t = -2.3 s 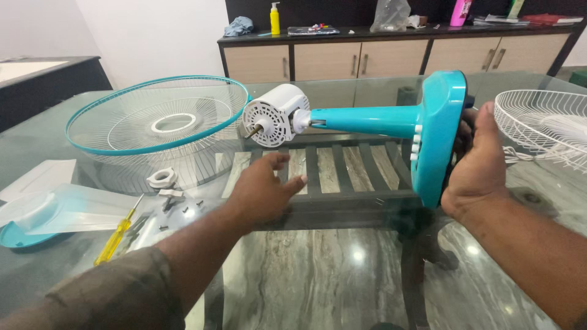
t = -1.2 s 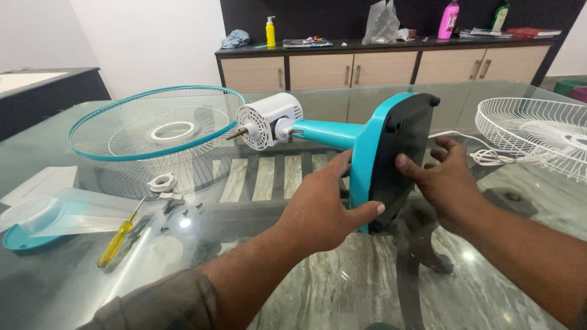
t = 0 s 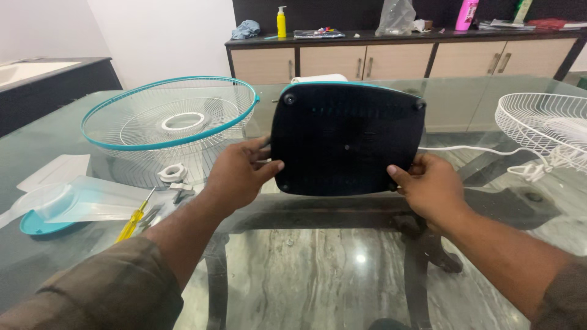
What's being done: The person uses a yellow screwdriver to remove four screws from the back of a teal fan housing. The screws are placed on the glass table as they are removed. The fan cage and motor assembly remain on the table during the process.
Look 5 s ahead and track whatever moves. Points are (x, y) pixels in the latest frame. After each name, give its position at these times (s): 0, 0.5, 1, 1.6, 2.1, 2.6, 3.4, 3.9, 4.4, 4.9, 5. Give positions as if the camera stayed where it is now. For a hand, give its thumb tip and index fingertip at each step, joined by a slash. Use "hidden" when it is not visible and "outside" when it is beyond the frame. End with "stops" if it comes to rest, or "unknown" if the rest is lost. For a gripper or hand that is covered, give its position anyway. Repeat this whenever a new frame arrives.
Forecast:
teal fan body with black base: (347, 139) (333, 130) (333, 130) (334, 143) stops
yellow screwdriver: (135, 218) (135, 218) (135, 218) (135, 218) (119, 216) (329, 200) (357, 206) (360, 232) (364, 209) (358, 204) (360, 201)
left hand: (283, 165)/(279, 137) (274, 151)/(267, 155) (278, 177)/(271, 172) (153, 213)/(132, 196) (135, 222)/(124, 216) (336, 213)/(327, 208) (325, 190)/(325, 183) (301, 176)/(305, 178) (296, 140)/(303, 144) (325, 182)/(313, 153) (342, 206)/(326, 167)
right hand: (390, 169)/(396, 170) (379, 164)/(390, 167) (377, 173)/(397, 183) (364, 189)/(380, 196) (359, 192)/(372, 193) (341, 203)/(337, 201) (353, 189)/(341, 197) (349, 215)/(341, 224) (358, 191)/(343, 195) (350, 183)/(340, 187) (354, 180)/(344, 187)

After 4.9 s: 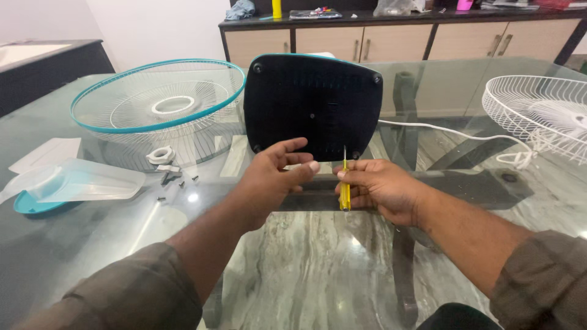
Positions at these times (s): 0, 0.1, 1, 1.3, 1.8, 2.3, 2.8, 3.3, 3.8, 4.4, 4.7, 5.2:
yellow screwdriver: (345, 187) (347, 184) (354, 199) (351, 195) (355, 194) stops
left hand: (316, 167)/(305, 142) (331, 190)/(318, 155) (343, 231)/(327, 196) (352, 214)/(350, 192) (350, 212)/(356, 193) (351, 213)/(358, 192) (351, 215)/(358, 193) (352, 216)/(359, 194) (352, 216)/(359, 194) (353, 217)/(361, 192) stops
right hand: (341, 170)/(332, 175) (345, 168)/(335, 174) (356, 182)/(345, 188) (355, 177)/(343, 191) (361, 181)/(347, 190) stops

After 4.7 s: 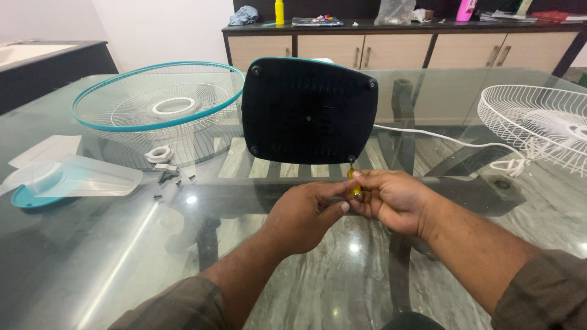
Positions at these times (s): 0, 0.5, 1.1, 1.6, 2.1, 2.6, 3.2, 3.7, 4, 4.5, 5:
yellow screwdriver: (355, 186) (355, 185) (358, 182) (357, 179) (361, 179) (360, 178) (361, 178) (361, 180) (358, 180) (363, 177) (359, 178)
left hand: (348, 209)/(357, 183) (350, 206)/(358, 180) (353, 220)/(358, 181) (350, 222)/(355, 197) (360, 237)/(368, 196) (355, 234)/(367, 196) (357, 236)/(369, 195) (356, 233)/(367, 197) (357, 232)/(365, 201) (356, 234)/(369, 192) (356, 234)/(367, 194)
right hand: (357, 170)/(345, 181) (357, 168)/(345, 180) (357, 164)/(351, 177) (359, 169)/(351, 178) (364, 170)/(359, 180) (364, 170)/(356, 181) (365, 168)/(355, 179) (367, 168)/(354, 178) (364, 178)/(349, 180) (357, 172)/(357, 179) (358, 173)/(354, 178)

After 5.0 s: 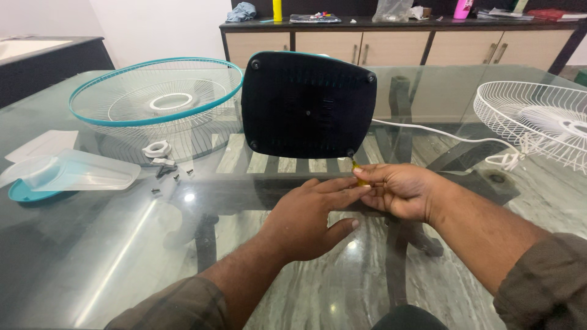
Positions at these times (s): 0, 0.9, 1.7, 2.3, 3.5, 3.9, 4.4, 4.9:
left hand: (356, 229)/(367, 189) (356, 232)/(363, 189) (357, 232)/(362, 184) (357, 232)/(365, 181) (360, 228)/(364, 186) (358, 227)/(363, 182) (358, 227)/(360, 183) (357, 224)/(356, 183)
right hand: (358, 168)/(354, 173) (353, 168)/(356, 169) (369, 171)/(358, 170) (364, 162)/(362, 169) (368, 164)/(361, 167) (360, 164)/(360, 170) (366, 166)/(356, 172) (358, 166)/(363, 169)

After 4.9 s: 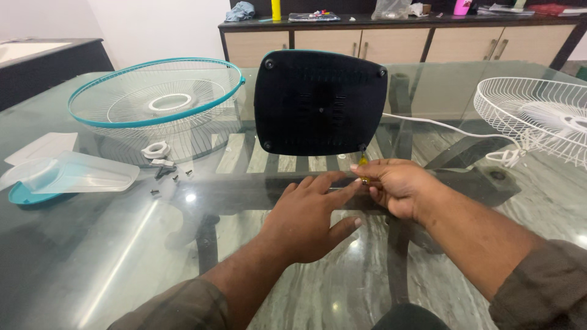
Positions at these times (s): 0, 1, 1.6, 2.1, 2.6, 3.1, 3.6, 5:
teal fan body with black base: (320, 103) (316, 104) (306, 104) stops
yellow screwdriver: (364, 168) (368, 174) (358, 176) (358, 176) (355, 176) (355, 174) (353, 175) (350, 174)
left hand: (357, 225)/(356, 184) (258, 130)/(262, 125) (359, 211)/(336, 188) (364, 205)/(339, 191) (359, 198)/(336, 190) (359, 195)/(343, 178) (357, 197)/(343, 181) (354, 196)/(343, 186)
right hand: (358, 167)/(362, 171) (363, 185)/(371, 172) (352, 186)/(366, 174) (354, 179)/(362, 180) (366, 174)/(350, 182) (351, 168)/(350, 183) (358, 172)/(349, 180) (354, 170)/(338, 182)

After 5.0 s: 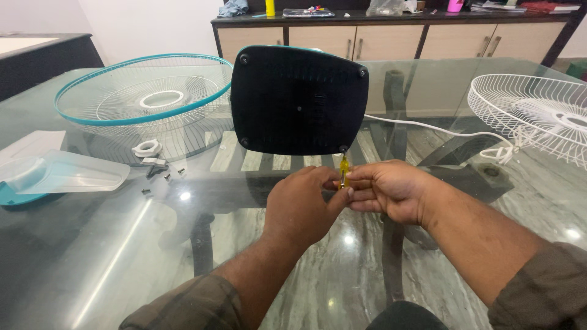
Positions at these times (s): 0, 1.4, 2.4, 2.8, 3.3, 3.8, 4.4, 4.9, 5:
left hand: (348, 194)/(337, 184) (350, 197)/(338, 189) (350, 195)/(340, 180) (348, 194)/(340, 179) (349, 194)/(340, 181) (349, 192)/(338, 178) (350, 194)/(338, 180) (350, 194)/(336, 177) (351, 196)/(338, 172)

